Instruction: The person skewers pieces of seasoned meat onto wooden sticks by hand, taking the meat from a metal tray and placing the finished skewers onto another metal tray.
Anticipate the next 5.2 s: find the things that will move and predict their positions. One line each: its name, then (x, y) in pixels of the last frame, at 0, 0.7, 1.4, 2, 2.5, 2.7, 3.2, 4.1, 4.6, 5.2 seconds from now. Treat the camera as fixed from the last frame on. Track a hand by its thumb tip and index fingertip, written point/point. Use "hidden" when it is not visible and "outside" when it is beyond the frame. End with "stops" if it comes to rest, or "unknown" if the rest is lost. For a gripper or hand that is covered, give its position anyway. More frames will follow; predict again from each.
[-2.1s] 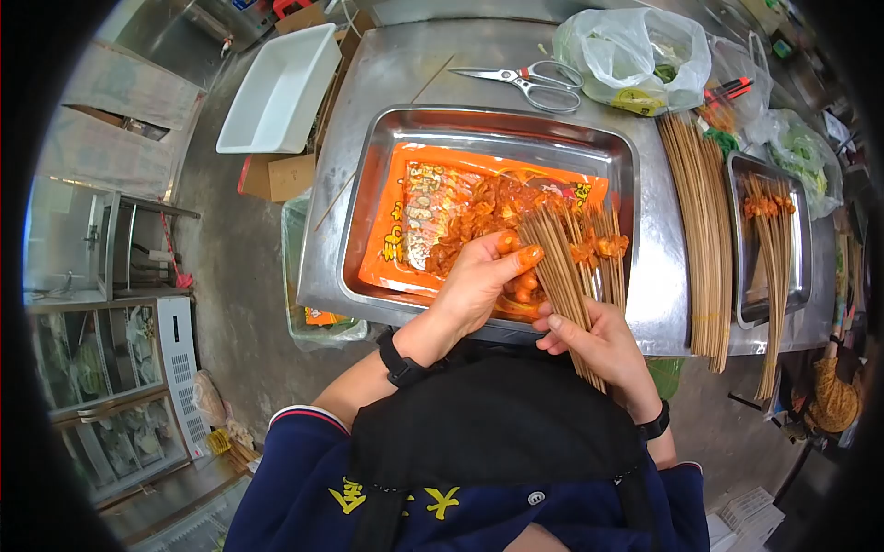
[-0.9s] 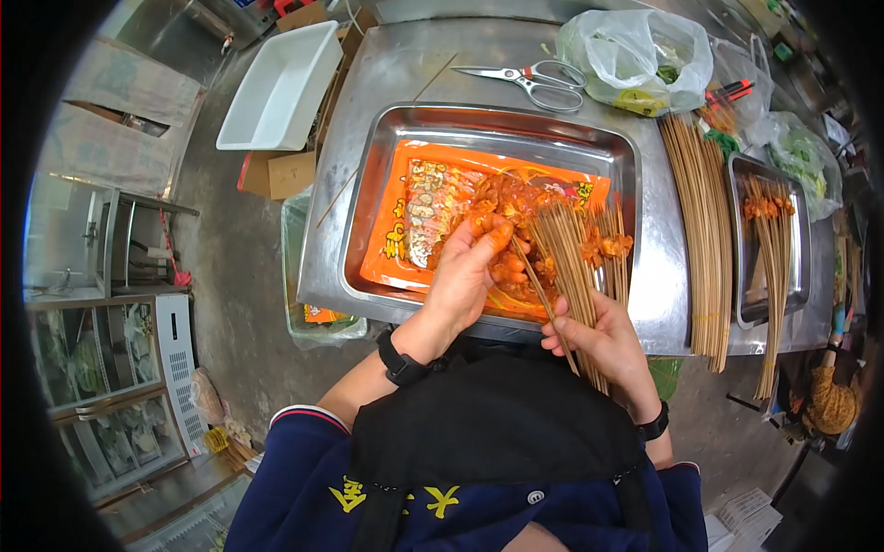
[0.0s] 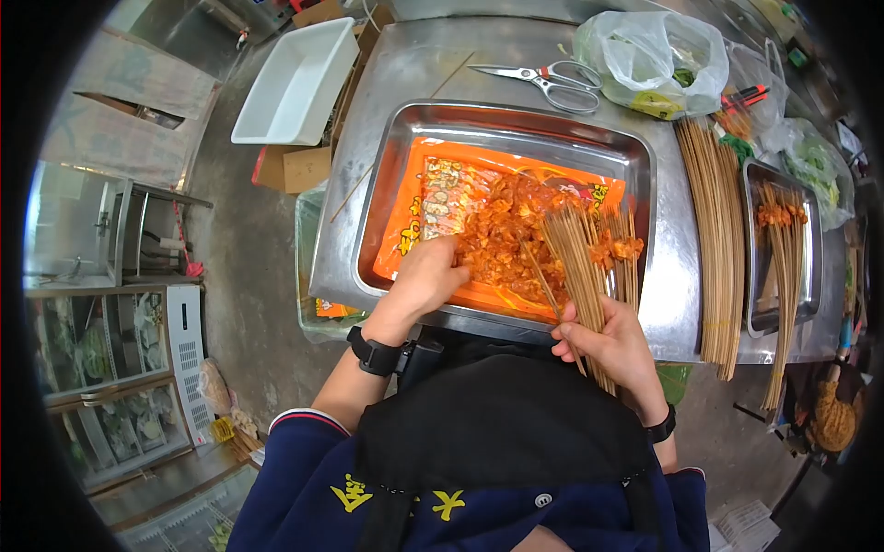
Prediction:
seasoned meat piece: hidden (491, 227) (499, 223) (507, 232) (520, 244) (528, 252) (547, 279) hidden hidden hidden
left hand: (463, 266)/(453, 258) (500, 230)/(512, 222) (494, 221)/(506, 214) (503, 230)/(513, 221) (512, 238)/(522, 231) (521, 241)/(530, 236) (548, 276)/(555, 269) (531, 246)/(542, 244) (528, 243)/(537, 240) (522, 239)/(530, 244)

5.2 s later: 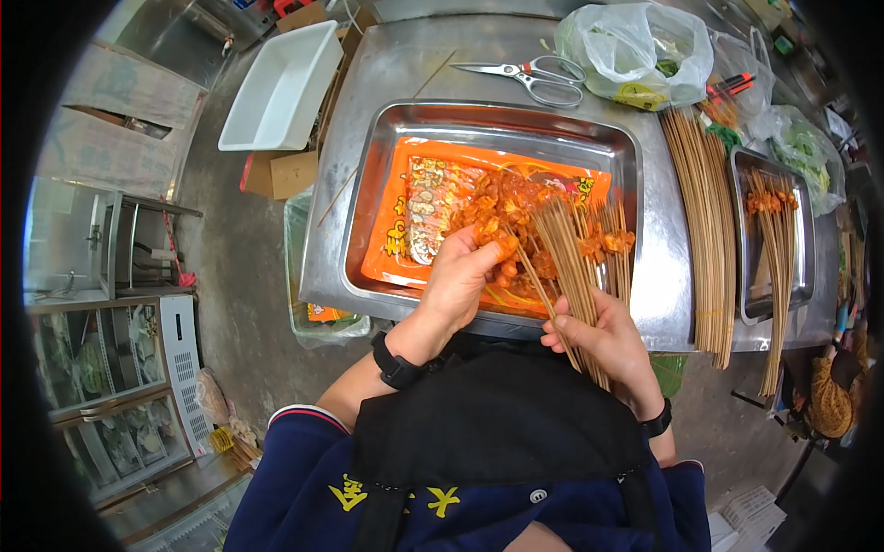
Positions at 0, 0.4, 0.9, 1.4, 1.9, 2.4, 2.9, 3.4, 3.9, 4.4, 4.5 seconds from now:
seasoned meat piece: hidden hidden hidden (466, 247) (475, 224) (486, 222) (493, 224) (492, 227) (505, 238) (536, 276) (536, 268)
left hand: (507, 235)/(516, 239) (446, 226)/(453, 213) (480, 281)/(469, 264) (476, 264)/(481, 239) (484, 231)/(493, 214) (477, 209)/(496, 206) (487, 221)/(502, 211) (493, 230)/(505, 219) (501, 231)/(512, 228) (538, 269)/(546, 270) (537, 265)/(543, 263)

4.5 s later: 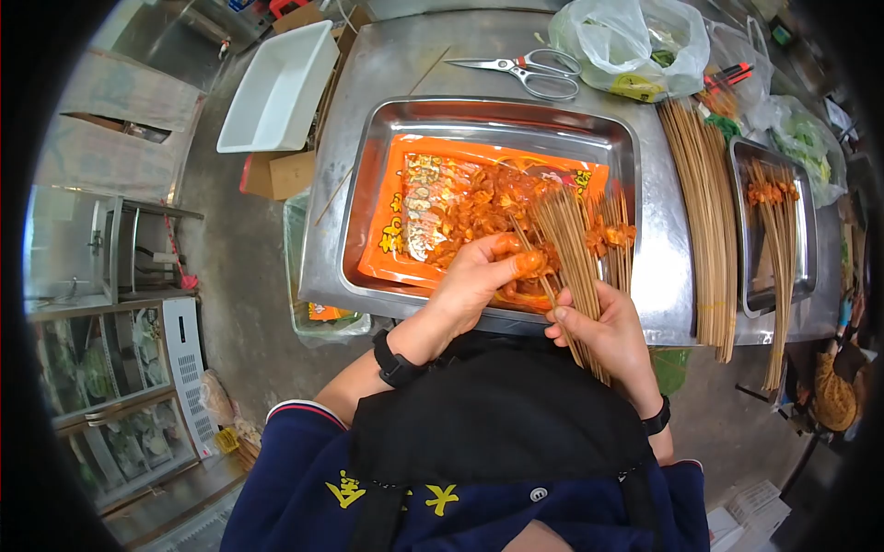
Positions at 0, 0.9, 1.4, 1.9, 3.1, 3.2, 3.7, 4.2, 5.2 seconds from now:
seasoned meat piece: hidden hidden hidden hidden (483, 221) (484, 220) (505, 231) (497, 219) (516, 243)
left hand: (533, 259)/(540, 257) (522, 245)/(527, 253) (474, 245)/(474, 238) (475, 263)/(467, 252) (481, 219)/(493, 213) (484, 217)/(495, 212) (506, 231)/(515, 228) (486, 220)/(502, 201) (510, 236)/(524, 227)

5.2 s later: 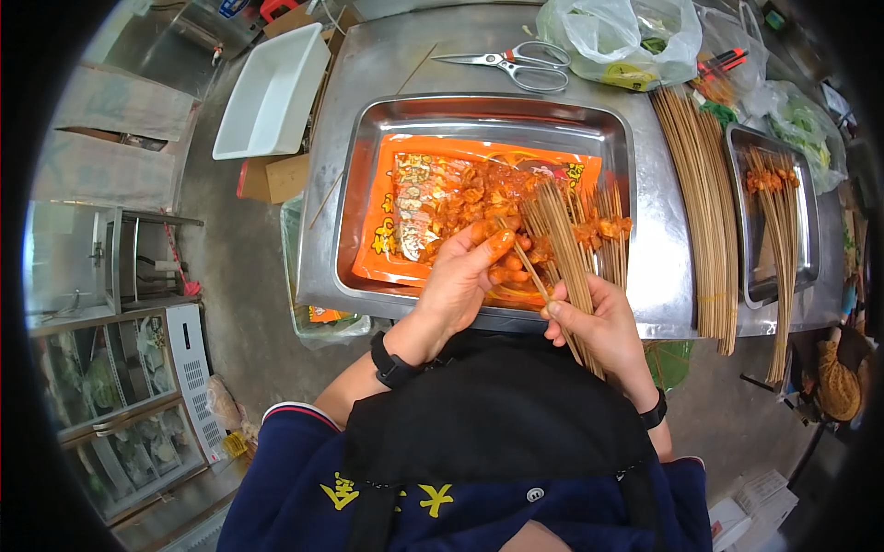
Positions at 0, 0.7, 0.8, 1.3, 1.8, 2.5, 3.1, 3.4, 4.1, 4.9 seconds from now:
seasoned meat piece: (506, 240) (488, 220) (488, 218) (483, 217) (481, 216) (475, 214) (486, 216) (492, 218) (500, 225) (494, 228)
left hand: (498, 234)/(513, 223) (492, 223)/(494, 212) (492, 224)/(492, 211) (467, 202)/(492, 191) (468, 203)/(488, 192) (471, 215)/(487, 199) (477, 207)/(495, 193) (481, 210)/(500, 198) (490, 220)/(508, 215) (494, 230)/(499, 210)

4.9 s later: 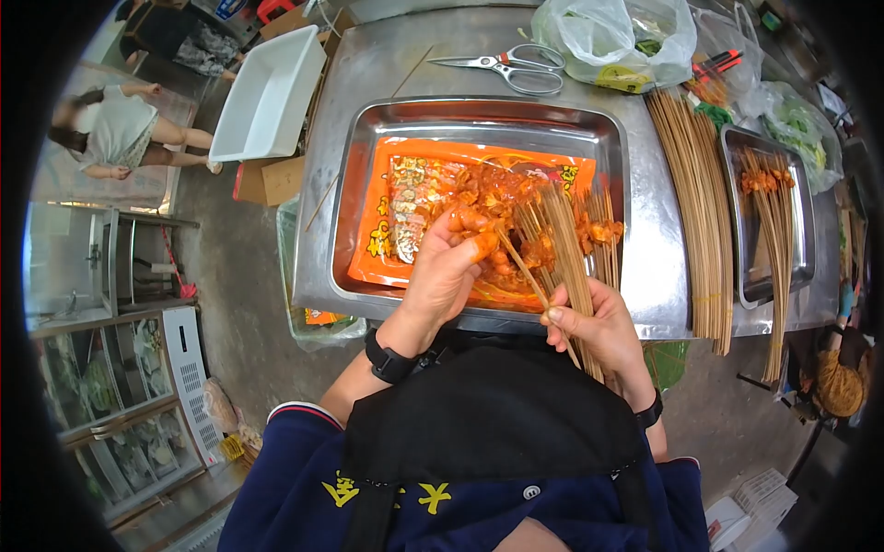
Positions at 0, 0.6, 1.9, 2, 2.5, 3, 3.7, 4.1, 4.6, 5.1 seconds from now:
bundle of wooden skewers: (573, 275) (570, 276) (577, 274) (576, 272) (576, 272) (590, 269) (550, 278) (567, 272) (571, 271) (584, 269)
single wooden skewer: (539, 291) (538, 291) (545, 289) (544, 287) (547, 289) (564, 288) hidden hidden hidden hidden
single wooden skewer: hidden hidden hidden hidden hidden hidden hidden (531, 290) (540, 294) (549, 281)
seasoned meat piece: (488, 230) (489, 223) (516, 245) (516, 245) (521, 249) (548, 244) hidden hidden hidden hidden
left hand: (488, 232)/(492, 213) (502, 237)/(499, 213) (520, 256)/(522, 239) (510, 251)/(513, 235) (520, 240)/(527, 246) (542, 236)/(544, 242) (508, 238)/(514, 245) (499, 237)/(513, 230) (504, 235)/(513, 238) (461, 211)/(467, 190)
right hand: (554, 309)/(554, 300) (550, 310)/(550, 303) (554, 300)/(554, 293) (553, 301)/(553, 294) (556, 301)/(551, 285) (581, 303)/(580, 286) (540, 306)/(529, 298) (548, 305)/(544, 298) (553, 297)/(549, 290) (563, 299)/(560, 287)

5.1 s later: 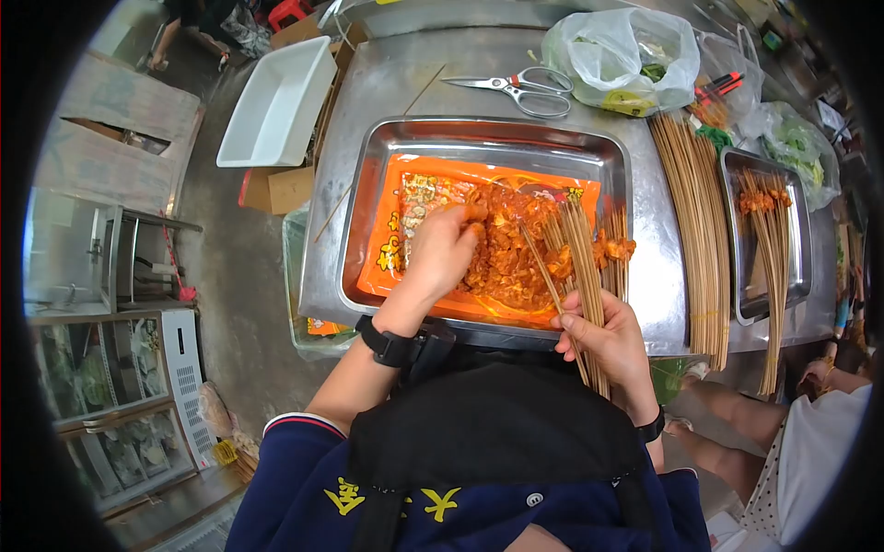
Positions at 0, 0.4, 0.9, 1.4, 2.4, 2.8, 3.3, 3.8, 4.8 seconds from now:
bundle of wooden skewers: (588, 287) (590, 288) (571, 293) (570, 292) (566, 290) (566, 290) (573, 291) (580, 288) (585, 286)
single wooden skewer: (555, 298) (558, 302) (541, 305) (538, 305) (533, 304) (533, 303) (542, 303) (551, 303) hidden
seasoned meat piece: hidden hidden (468, 230) (479, 229) (477, 235) (482, 231) (492, 241) (515, 267) (549, 254)
left hand: (471, 230)/(477, 209) (482, 267)/(486, 252) (474, 237)/(485, 226) (477, 233)/(492, 224) (467, 226)/(479, 215) (478, 230)/(487, 217) (480, 236)/(491, 219) (518, 265)/(527, 263) (555, 246)/(563, 249)

